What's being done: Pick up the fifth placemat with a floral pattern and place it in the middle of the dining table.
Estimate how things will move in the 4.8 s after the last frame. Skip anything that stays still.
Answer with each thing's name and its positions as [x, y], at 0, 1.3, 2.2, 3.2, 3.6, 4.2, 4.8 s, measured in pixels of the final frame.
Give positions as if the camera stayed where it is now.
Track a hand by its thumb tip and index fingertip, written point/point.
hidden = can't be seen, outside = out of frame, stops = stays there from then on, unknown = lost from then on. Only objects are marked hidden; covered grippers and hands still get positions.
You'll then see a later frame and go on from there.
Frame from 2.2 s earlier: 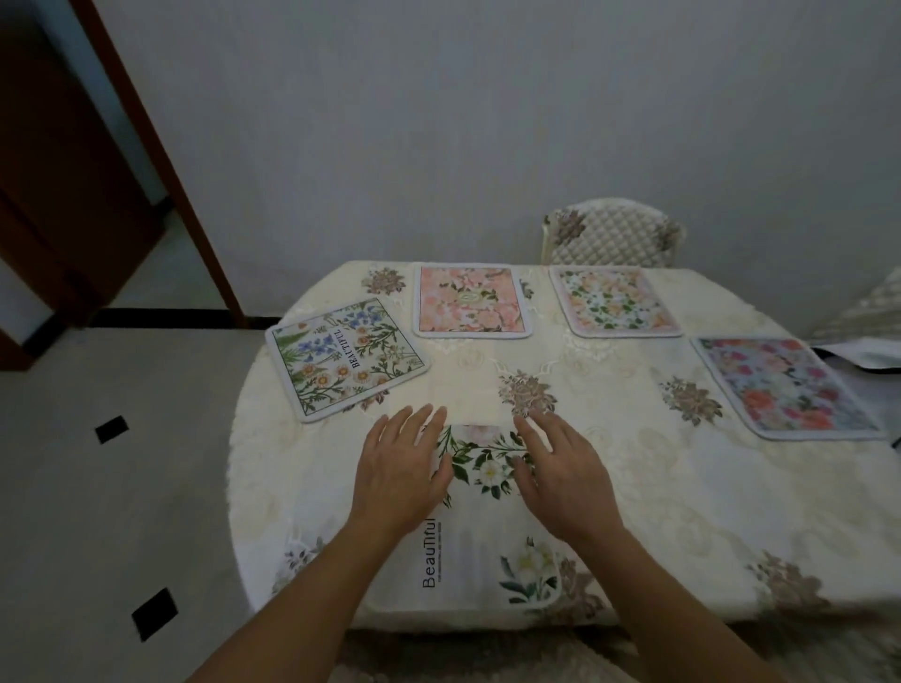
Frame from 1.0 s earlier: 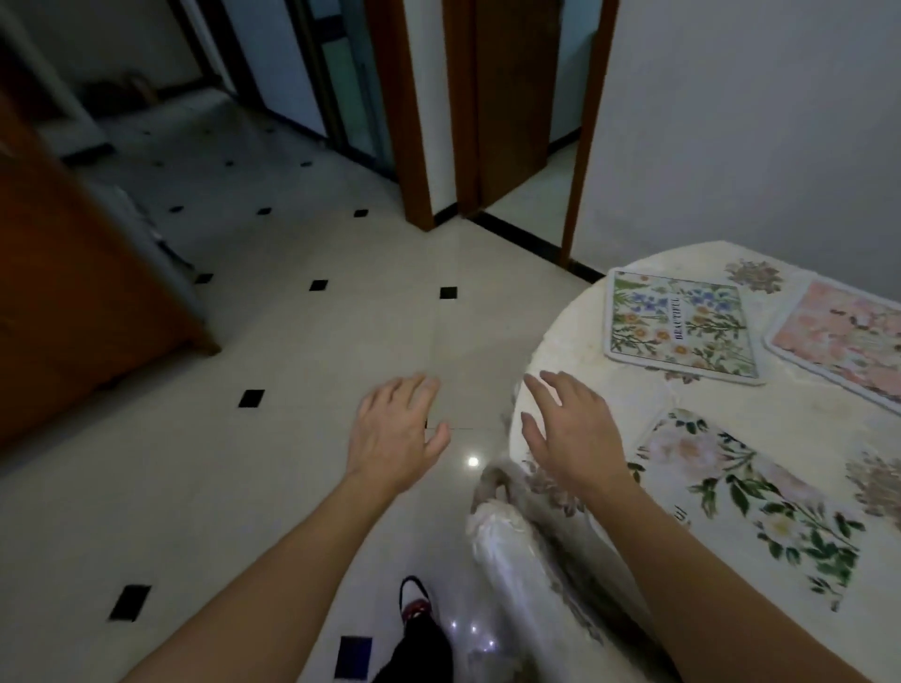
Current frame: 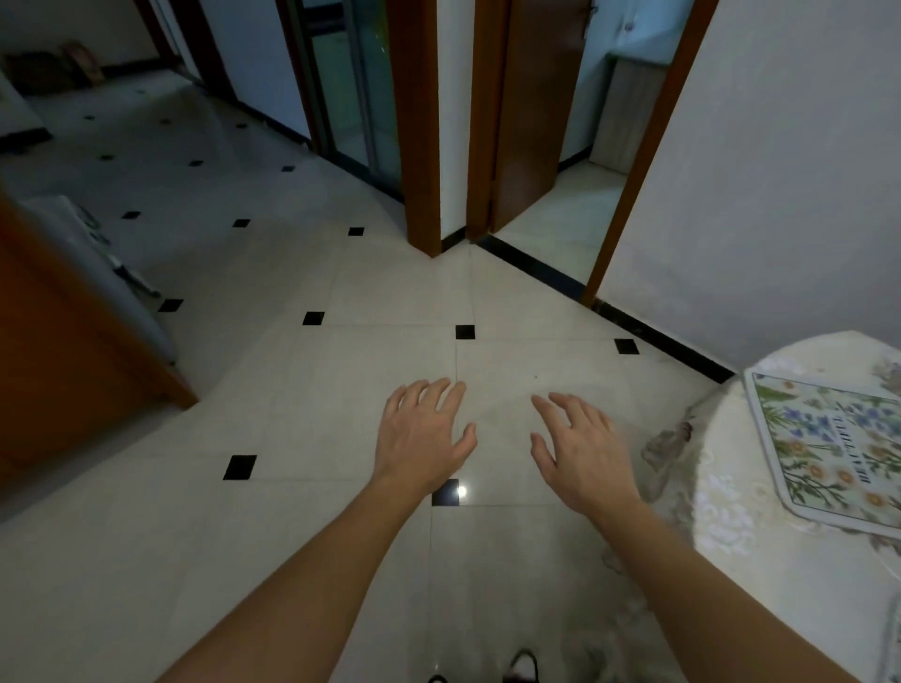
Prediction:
blue flower and daisy "BEAUTIFUL" placemat: [849, 451] [849, 451] [849, 451] [842, 452] [843, 450] outside outside
left hand: [467, 428]/[453, 394] [666, 232]/[662, 218] [894, 264]/outside [853, 377]/[842, 374] [863, 382]/[852, 388] outside outside
right hand: [538, 435]/[544, 407] [701, 260]/[711, 255] outside [891, 504]/outside outside/[891, 511] outside outside

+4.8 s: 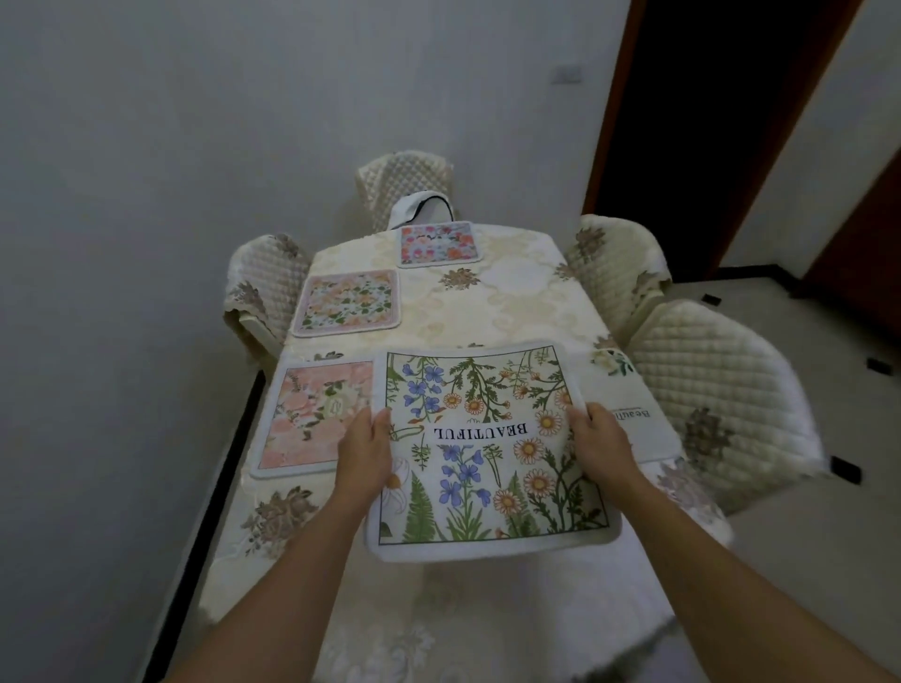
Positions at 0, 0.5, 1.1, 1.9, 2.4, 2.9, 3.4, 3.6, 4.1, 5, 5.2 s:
blue flower and daisy "BEAUTIFUL" placemat: [481, 439] [682, 575] outside outside outside outside outside outside [854, 227] [672, 186] [645, 185]
left hand: [383, 409]/[391, 427] [579, 467]/[570, 491] [864, 577]/[852, 598] outside outside outside outside [886, 230]/[884, 241] [805, 214]/[803, 224] [635, 180]/[635, 190] [612, 181]/[613, 191]
right hand: [572, 407]/[565, 419] [856, 630]/[839, 635] outside outside outside outside outside outside [876, 216]/[871, 226] [688, 174]/[684, 180] [655, 173]/[653, 179]

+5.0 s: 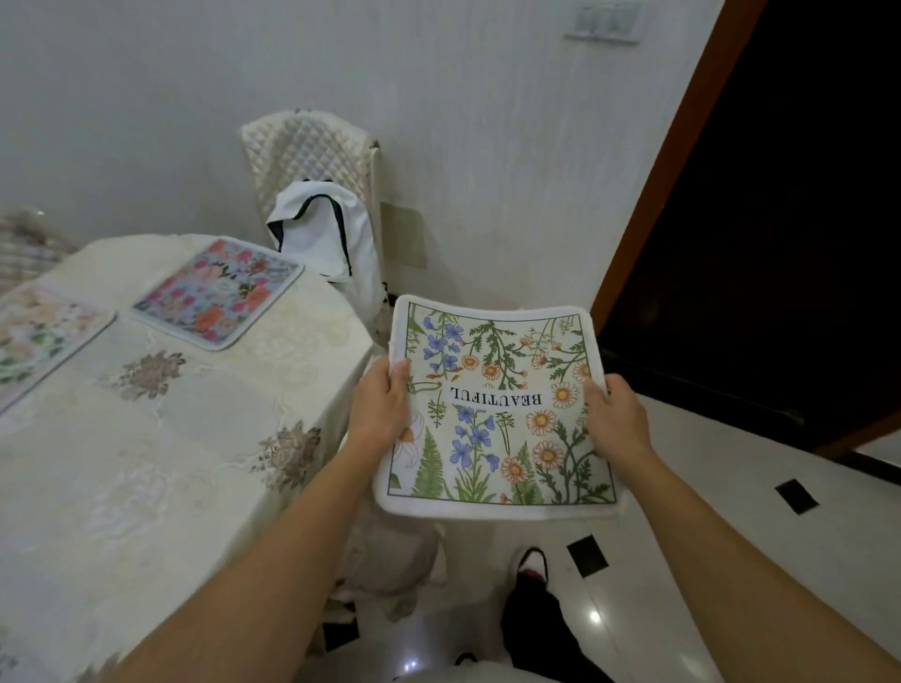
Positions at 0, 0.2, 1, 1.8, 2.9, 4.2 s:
blue flower and daisy "BEAUTIFUL" placemat: [497, 406] [470, 362] [276, 319] [170, 424] [192, 450] [191, 451]
left hand: [403, 359]/[410, 374] [382, 330]/[386, 350] [178, 351]/[189, 363] [85, 486]/[82, 488] [121, 524]/[112, 536] [172, 469]/[131, 463]
right hand: [592, 379]/[584, 385] [549, 329]/[544, 340] [315, 256]/[317, 268] [214, 355]/[224, 363] [235, 390]/[251, 391] [217, 423]/[199, 398]

